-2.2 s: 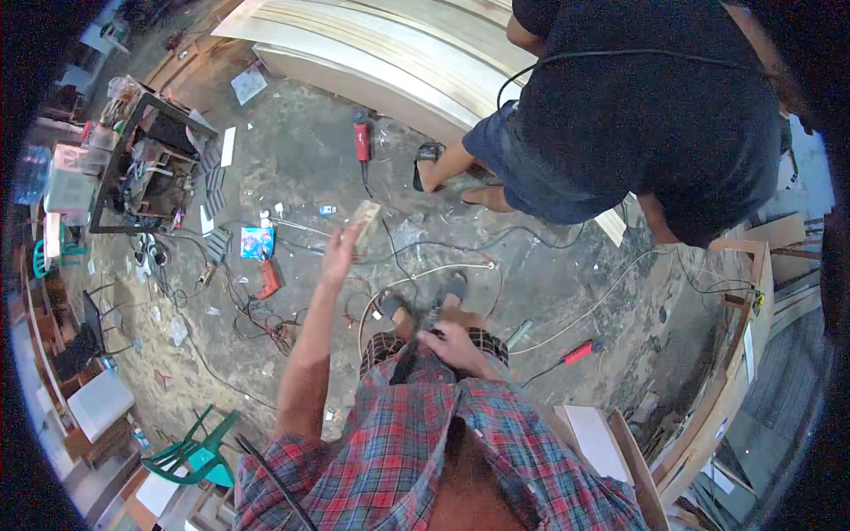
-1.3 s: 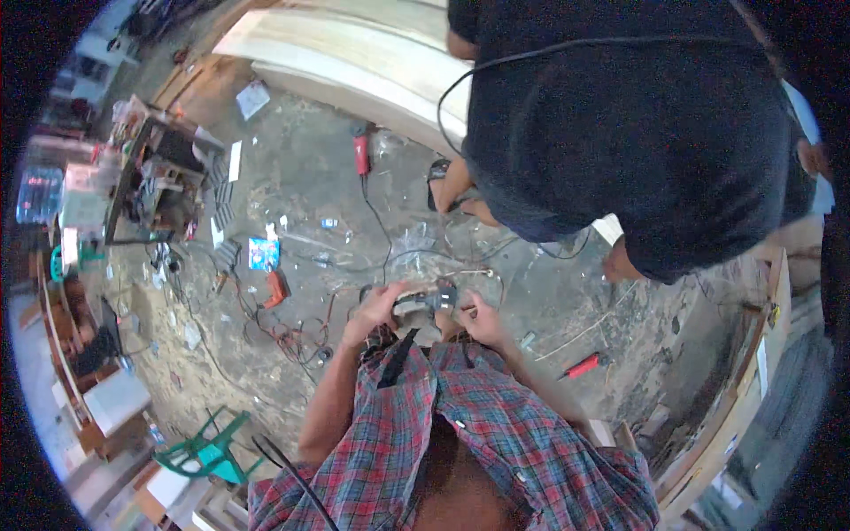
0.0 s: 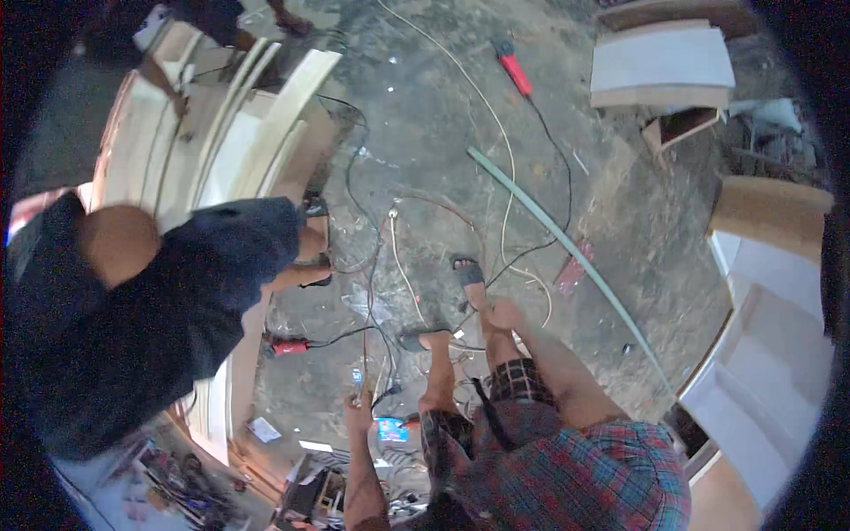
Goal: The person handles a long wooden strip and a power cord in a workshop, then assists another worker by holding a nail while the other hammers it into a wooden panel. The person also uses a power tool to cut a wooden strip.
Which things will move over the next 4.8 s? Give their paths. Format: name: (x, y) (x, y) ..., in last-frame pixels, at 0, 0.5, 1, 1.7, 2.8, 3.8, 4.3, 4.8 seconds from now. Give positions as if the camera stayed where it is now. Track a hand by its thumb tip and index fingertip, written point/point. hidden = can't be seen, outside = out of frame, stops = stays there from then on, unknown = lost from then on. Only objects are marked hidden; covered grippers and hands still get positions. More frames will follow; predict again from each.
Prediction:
beige power strip with orange cord: (365, 389) (355, 284) (351, 263) (346, 235) (388, 247) (556, 378) (618, 427) (584, 437)
left hand: (365, 391)/(353, 393) (340, 285)/(341, 296) (340, 256)/(350, 265) (383, 307)/(389, 316) (352, 416)/(355, 418) (403, 460)/(397, 460) (402, 472)/(399, 471) (362, 469)/(361, 469)
right hand: (484, 306)/(490, 307) (454, 208)/(457, 207) (470, 219)/(475, 215) (460, 222)/(463, 215) (511, 389)/(507, 390) (665, 482)/(659, 485) (633, 449)/(624, 453) (592, 446)/(585, 447)

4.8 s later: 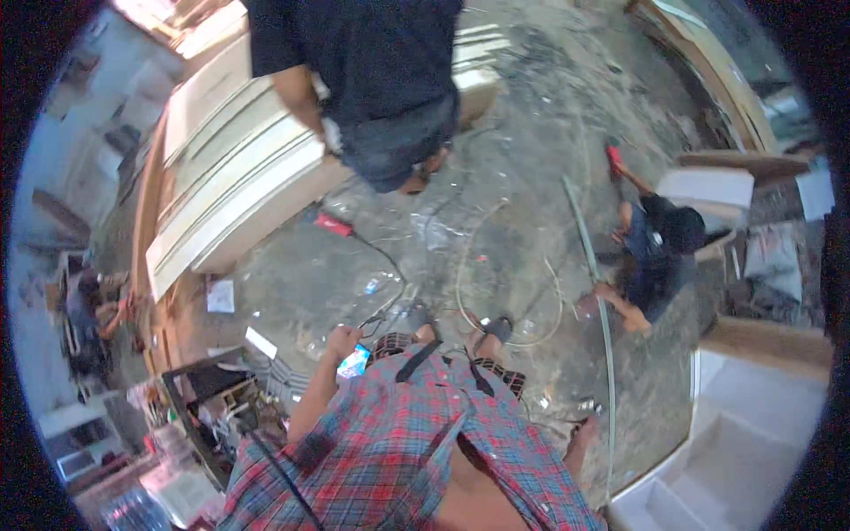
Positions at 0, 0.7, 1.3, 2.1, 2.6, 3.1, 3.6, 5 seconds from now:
red angle grinder with black cord: (333, 224) (247, 231) (238, 222) (225, 287) (267, 440) outside (349, 527) (255, 475)
left hand: (361, 332)/(353, 339) (295, 298)/(308, 303) (256, 437)/(274, 428) (325, 461)/(333, 455) (316, 429)/(325, 425) (343, 470)/(351, 459) outside/(387, 522) (336, 525)/(330, 512)
right hand: (593, 416)/(583, 419) (366, 309)/(357, 295) (347, 251)/(346, 252) (230, 230)/(238, 230) (202, 365)/(220, 367) (253, 512)/(273, 511) (277, 474)/(288, 475) (308, 428)/(306, 428)

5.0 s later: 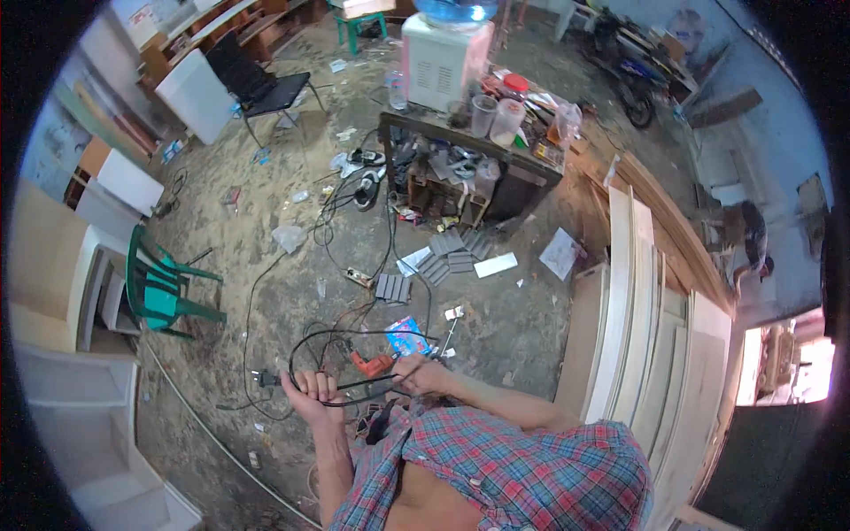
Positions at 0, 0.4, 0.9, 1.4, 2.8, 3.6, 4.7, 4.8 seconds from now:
red angle grinder with black cord: (402, 385) (335, 400) (274, 436) (262, 422) (342, 239) (399, 215) (402, 218) (403, 226)
left hand: (283, 370)/(304, 393) (264, 387)/(284, 395) (252, 433)/(259, 425) (247, 519)/(253, 519) (389, 275)/(389, 289) (379, 424)/(382, 429) (445, 332)/(446, 342) (448, 330)/(450, 341)
right hand: (400, 385)/(402, 380) (374, 366)/(379, 374) (330, 387)/(342, 392) (349, 328)/(351, 342) (379, 255)/(374, 267) (431, 208)/(426, 216) (423, 220)/(421, 221) (422, 219)/(420, 221)

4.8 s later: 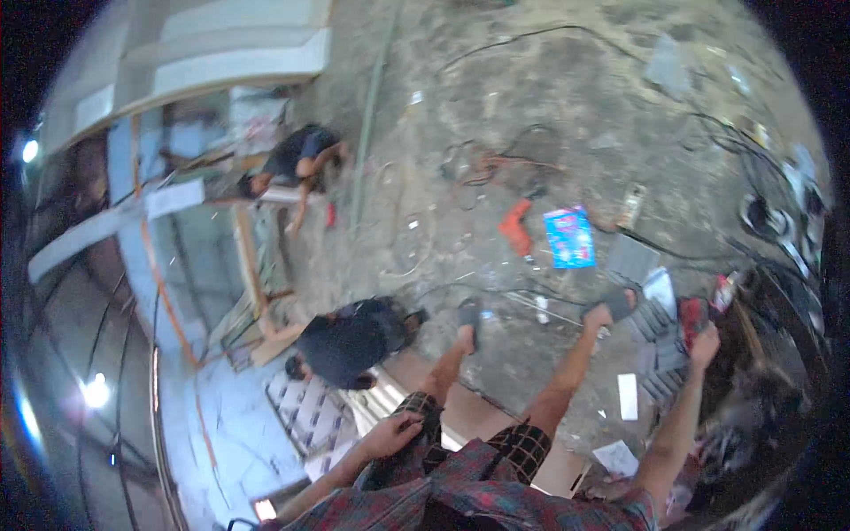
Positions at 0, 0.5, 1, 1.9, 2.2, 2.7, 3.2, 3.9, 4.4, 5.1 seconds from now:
red angle grinder with black cord: (692, 319) (719, 322) (721, 329) (585, 461) hidden hidden hidden hidden hidden hidden
left hand: (418, 422)/(421, 413) (451, 426)/(455, 420) (460, 435)/(466, 428) (498, 489)/(504, 493) (480, 444)/(486, 440) (455, 451)/(463, 449) (450, 455)/(457, 459) (451, 442)/(458, 440) (450, 427)/(458, 425) (377, 345)/(386, 346)
right hand: (710, 331)/(712, 323) (737, 323)/(743, 319) (738, 337)/(749, 327) (523, 437)/(530, 428) (553, 424)/(562, 416) (497, 404)/(510, 398) (455, 415)/(461, 407) (438, 375)/(448, 373) (503, 361)/(511, 361) (450, 307)/(453, 310)

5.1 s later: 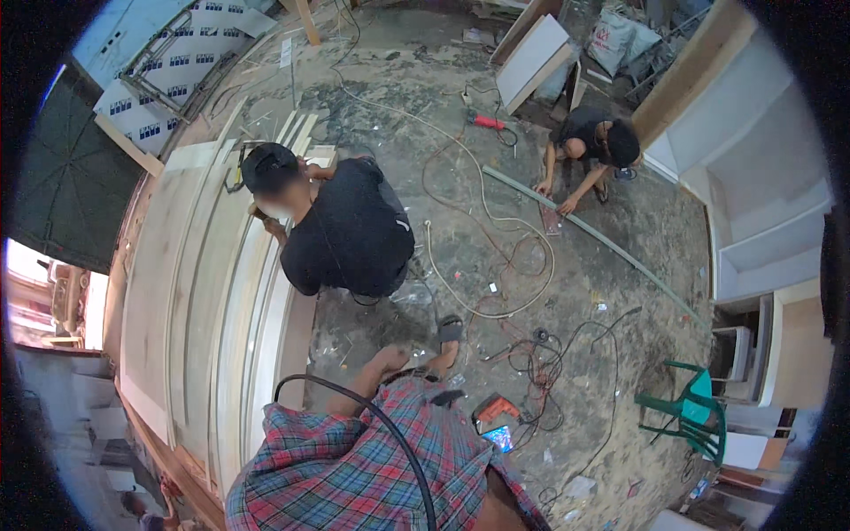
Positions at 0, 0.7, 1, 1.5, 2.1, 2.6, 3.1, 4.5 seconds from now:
left hand: (413, 354)/(408, 354) (486, 282)/(476, 292) (529, 196)/(514, 214) (517, 163)/(512, 188) (496, 176)/(495, 200) (489, 211)/(488, 234) (518, 157)/(516, 175) (402, 91)/(405, 105)
right hand: (490, 453)/(488, 455) (535, 337)/(538, 339) (557, 302)/(557, 305) (566, 184)/(566, 190) (523, 190)/(523, 195) (540, 221)/(541, 227) (542, 181)/(543, 186) (451, 70)/(453, 74)

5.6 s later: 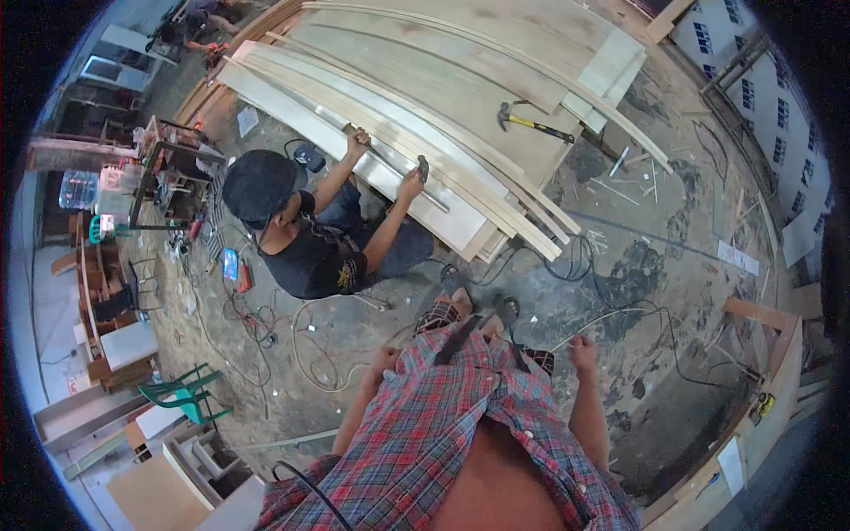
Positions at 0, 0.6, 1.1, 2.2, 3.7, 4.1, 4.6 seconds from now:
left hand: (403, 350)/(401, 357) (376, 298)/(379, 310) (407, 318)/(405, 328) (429, 202)/(427, 207) stops
right hand: (573, 335)/(571, 334) (556, 319)/(556, 318) (550, 282)/(551, 282) (439, 209)/(440, 205) stops

